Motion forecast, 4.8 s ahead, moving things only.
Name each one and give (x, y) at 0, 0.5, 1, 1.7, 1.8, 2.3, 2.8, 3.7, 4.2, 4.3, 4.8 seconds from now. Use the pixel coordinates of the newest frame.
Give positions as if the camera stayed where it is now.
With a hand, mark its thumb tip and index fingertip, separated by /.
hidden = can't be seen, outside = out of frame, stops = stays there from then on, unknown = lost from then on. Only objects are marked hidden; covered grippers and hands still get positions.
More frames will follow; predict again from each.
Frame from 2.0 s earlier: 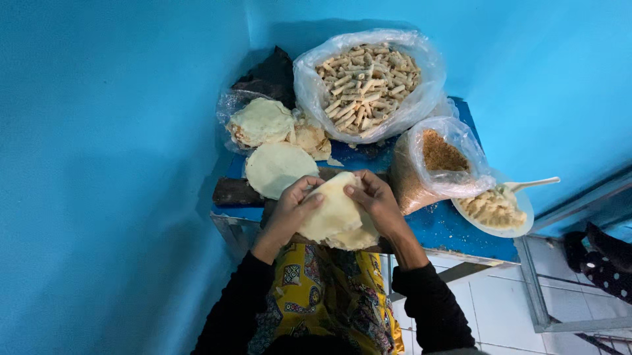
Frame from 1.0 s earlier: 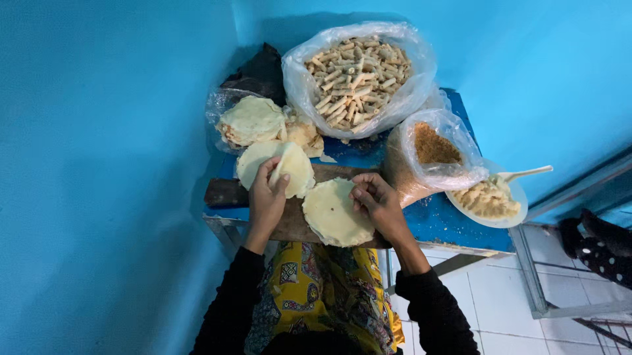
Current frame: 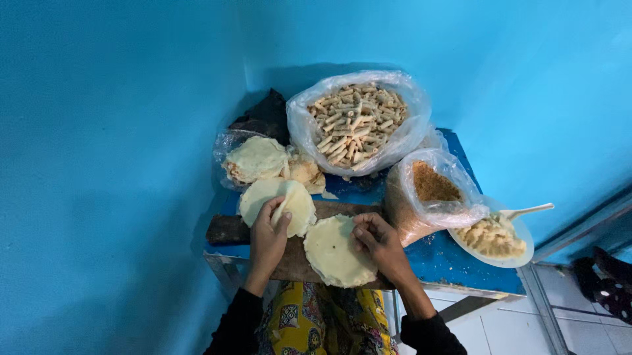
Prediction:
thin round pastry wrapper: (295, 207) (296, 206) (296, 207) (305, 224) (314, 233) (337, 266) (333, 294) (334, 288) (334, 300) (335, 303) (338, 310)
left hand: (288, 213)/(283, 198) (290, 212)/(283, 197) (289, 213)/(283, 199) (298, 220)/(299, 206) (311, 231)/(310, 213) (324, 255)/(329, 245) (326, 267)/(334, 268) (337, 307)/(334, 299) (334, 312)/(332, 312) (335, 313)/(332, 314) (340, 318)/(337, 298)
right hand: (356, 230)/(354, 224) (356, 229)/(353, 222) (356, 230)/(353, 224) (325, 257)/(331, 224) (324, 255)/(321, 229) (352, 243)/(338, 240) (356, 266)/(353, 274) (355, 300)/(350, 302) (352, 310)/(352, 310) (351, 314)/(352, 315) (350, 322)/(354, 323)

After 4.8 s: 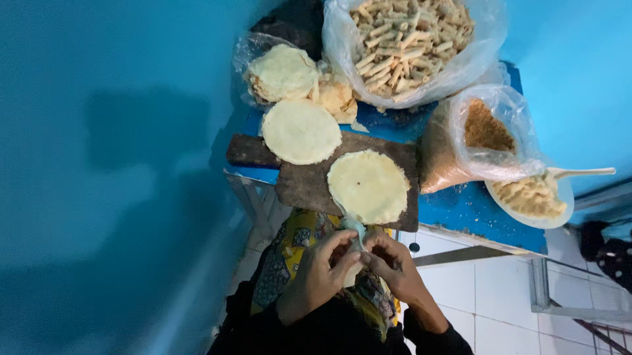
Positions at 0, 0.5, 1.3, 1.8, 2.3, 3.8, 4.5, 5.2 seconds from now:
thin round pastry wrapper: (354, 245) (361, 239) (361, 260) (357, 261) (356, 256) (364, 258) (295, 244) hidden
thin round pastry wrapper: hidden hidden hidden hidden hidden hidden (400, 255) (372, 208)
left hand: (357, 253)/(355, 234) (359, 261)/(358, 246) (356, 260)/(355, 252) (356, 265)/(346, 258) (345, 256)/(338, 256) (353, 257)/(348, 244) (310, 248)/(305, 222) unknown
right hand: (365, 256)/(368, 257) (373, 247)/(372, 250) (374, 254)/(372, 256) (367, 259)/(367, 259) (376, 256)/(376, 257) (386, 251)/(392, 244) (407, 246)/(416, 240) unknown

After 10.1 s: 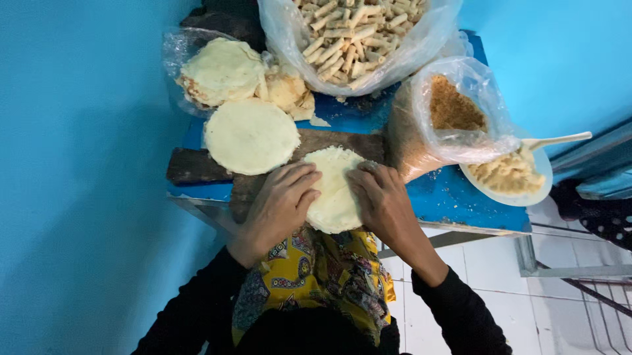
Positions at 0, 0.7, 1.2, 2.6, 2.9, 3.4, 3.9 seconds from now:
stack of round pastry wrappers: (251, 136) (251, 136) (251, 136) (255, 127) (254, 135) (244, 126) (302, 100)
left hand: (317, 192)/(319, 174) (322, 229)/(325, 209) (327, 223)/(333, 221) (218, 107)/(218, 115) (234, 114)/(211, 106) (216, 110)/(203, 93) (217, 83)/(221, 77)
right hand: (357, 189)/(351, 174) (364, 186)/(360, 167) (351, 216)/(348, 208) (354, 206)/(350, 196) (351, 200)/(346, 188) (339, 167)/(344, 140) (322, 85)/(320, 70)

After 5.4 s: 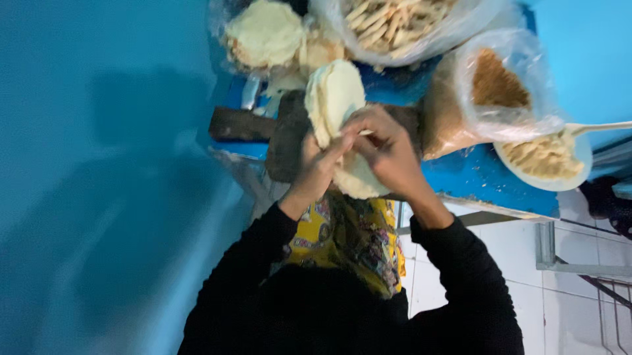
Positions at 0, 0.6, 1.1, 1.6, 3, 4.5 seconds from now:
stack of round pastry wrappers: (334, 103) (325, 115) (287, 84) (289, 95) stops
thin round pastry wrapper: hidden (362, 114) (428, 117) (428, 147) (367, 179) (361, 179)
left hand: (345, 139)/(349, 126) (336, 140)/(339, 121) (260, 91)/(258, 76) (309, 106)/(285, 76) (362, 172)/(361, 166) (359, 177)/(350, 178)
right hand: (352, 142)/(349, 138) (366, 120)/(366, 117) (457, 100)/(458, 95) (432, 142)/(433, 121) (378, 173)/(377, 172) (385, 189)/(382, 188)

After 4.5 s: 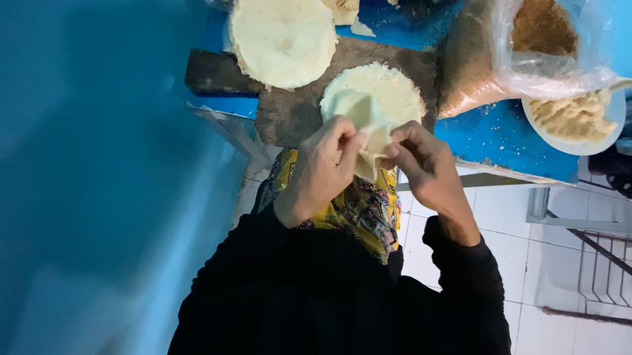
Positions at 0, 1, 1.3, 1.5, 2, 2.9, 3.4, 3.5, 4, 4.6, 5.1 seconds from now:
thin round pastry wrapper: (365, 136) (368, 139) (377, 159) (422, 146) (368, 95) (370, 107) (369, 82) (369, 82) (369, 82) hidden hidden
thin round pastry wrapper: hidden hidden (326, 148) (281, 138) (285, 124) (344, 133) (374, 137) (377, 133) (373, 89) (370, 106) (370, 110)
left hand: (364, 134)/(353, 135) (351, 132)/(350, 128) (300, 127)/(301, 123) (219, 127)/(227, 123) (300, 119)/(301, 102) (334, 133)/(342, 122) (343, 141)/(349, 102) (340, 128)/(344, 100) (351, 100)/(364, 91) (337, 144)/(341, 143) (278, 45)/(246, 21)
right hand: (391, 147)/(388, 146) (375, 140)/(379, 120) (401, 141)/(402, 132) (462, 121)/(466, 119) (396, 67)/(395, 89) (402, 104)/(427, 97) (388, 127)/(392, 117) (390, 124)/(389, 116) (404, 112)/(407, 104) (404, 149)/(391, 138) (379, 149)/(381, 141)

